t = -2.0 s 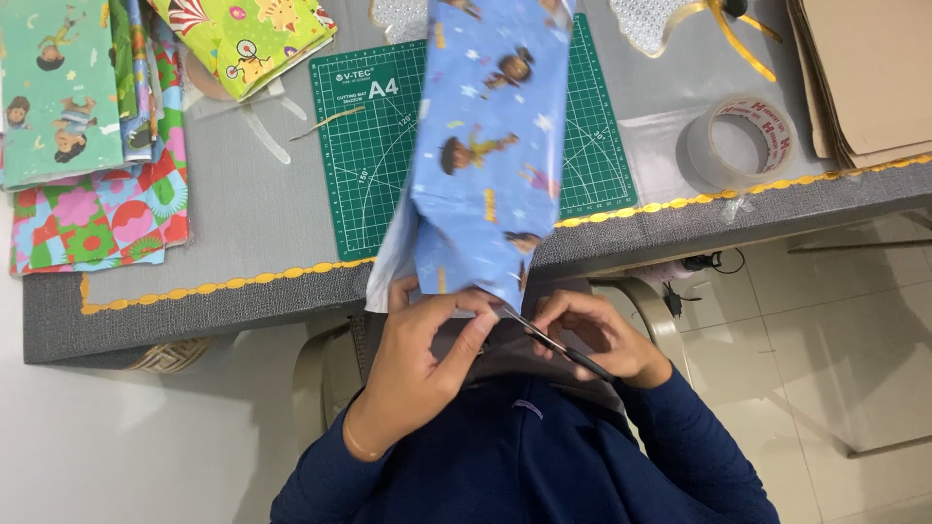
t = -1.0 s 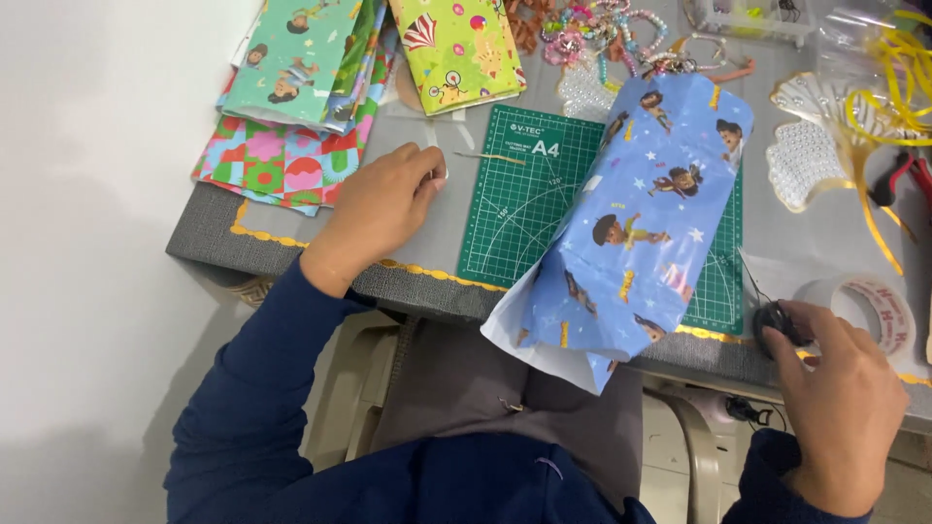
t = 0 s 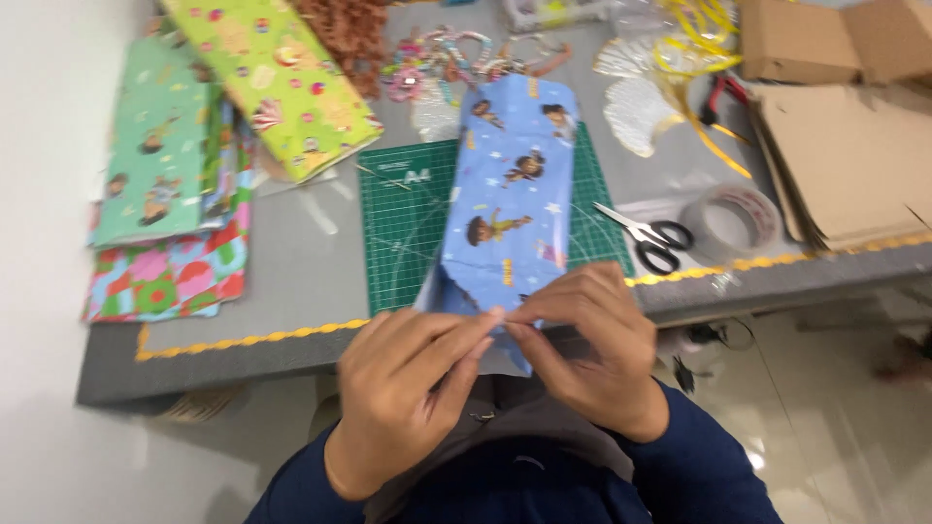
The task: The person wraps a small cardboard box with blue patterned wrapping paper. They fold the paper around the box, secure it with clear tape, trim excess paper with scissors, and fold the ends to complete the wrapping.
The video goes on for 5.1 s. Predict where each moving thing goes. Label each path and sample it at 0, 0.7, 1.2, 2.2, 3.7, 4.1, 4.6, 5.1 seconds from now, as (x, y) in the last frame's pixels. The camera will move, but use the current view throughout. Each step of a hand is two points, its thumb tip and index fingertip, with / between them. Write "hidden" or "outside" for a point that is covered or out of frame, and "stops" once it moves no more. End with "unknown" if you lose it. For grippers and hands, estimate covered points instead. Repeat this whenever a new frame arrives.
box wrapped in blue patterned paper: (510, 201) (510, 201) (510, 201) (495, 198) (493, 192) (491, 192) (500, 188) (498, 180)
left hand: (482, 341)/(500, 313) (412, 291)/(420, 271) (430, 299)/(435, 269) (503, 296)/(495, 271) (513, 350)/(521, 335) (526, 365)/(525, 348) (516, 350)/(508, 340) (499, 323)/(517, 293)
right hand: (509, 315)/(519, 320) (773, 288)/(771, 290) (741, 288)/(792, 281) (535, 286)/(573, 235) (546, 370)/(577, 347) (530, 334)/(501, 323) (521, 340)/(492, 329) (518, 374)/(500, 329)

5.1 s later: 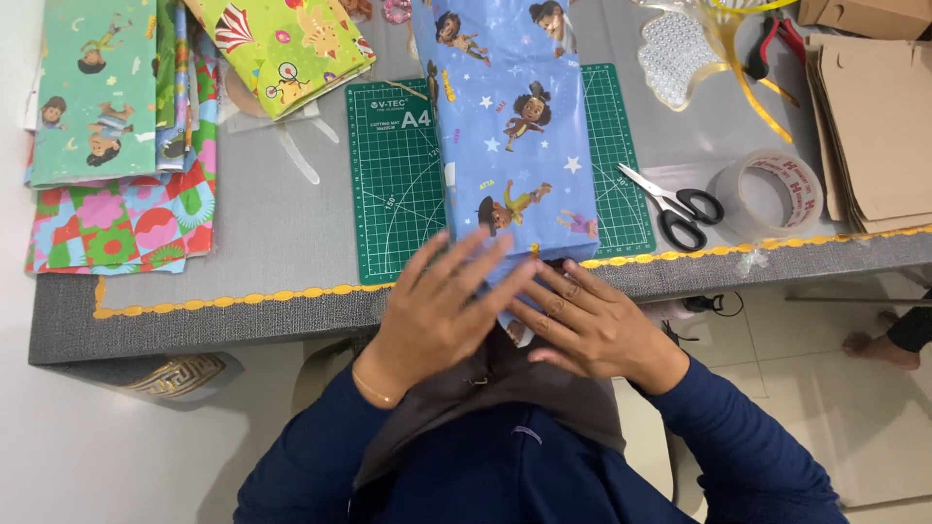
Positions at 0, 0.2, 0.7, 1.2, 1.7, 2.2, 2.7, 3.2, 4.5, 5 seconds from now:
left hand: (506, 300)/(529, 269) (494, 260)/(526, 227) (492, 255)/(489, 260) (509, 265)/(505, 273) (500, 248)/(506, 271) (509, 271)/(501, 284) (503, 281)/(505, 280) (502, 282)/(507, 285) (494, 330)/(512, 281) (511, 302)/(501, 279)
right hand: (521, 354)/(505, 304) (566, 333)/(541, 305) (589, 239)/(583, 251) (541, 278)/(545, 277) (536, 307)/(555, 295) (519, 341)/(548, 306) (513, 336)/(515, 328) (508, 340)/(518, 326) (539, 308)/(519, 285) (546, 282)/(534, 282)

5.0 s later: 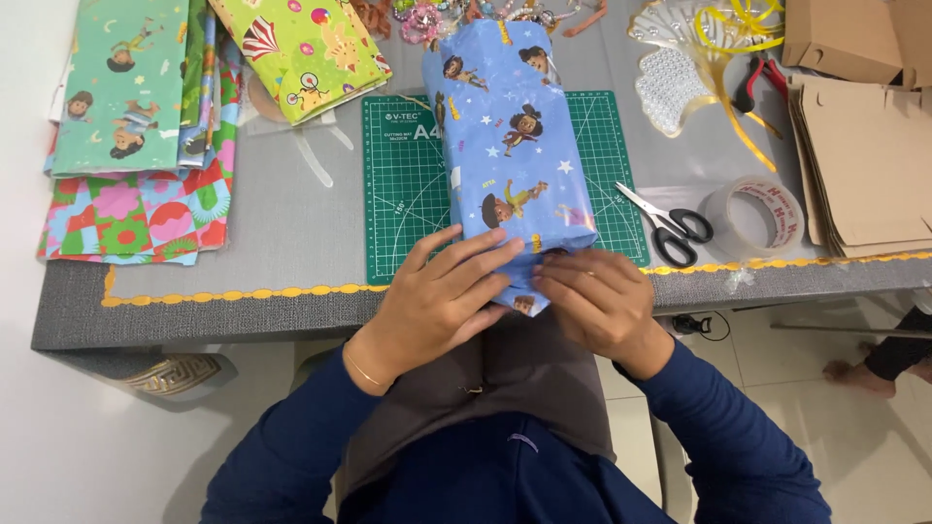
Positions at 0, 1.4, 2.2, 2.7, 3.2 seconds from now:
box wrapped in blue patterned paper: (513, 148) (503, 133) (510, 125) stops
left hand: (513, 304)/(505, 281) (495, 253)/(478, 259) (514, 245)/(502, 239) (516, 246)/(520, 238) (518, 242)/(521, 230)
right hand: (548, 286)/(536, 286) (535, 232)/(542, 241) (519, 212)/(534, 217) (543, 226)/(534, 215) (552, 216)/(534, 215)

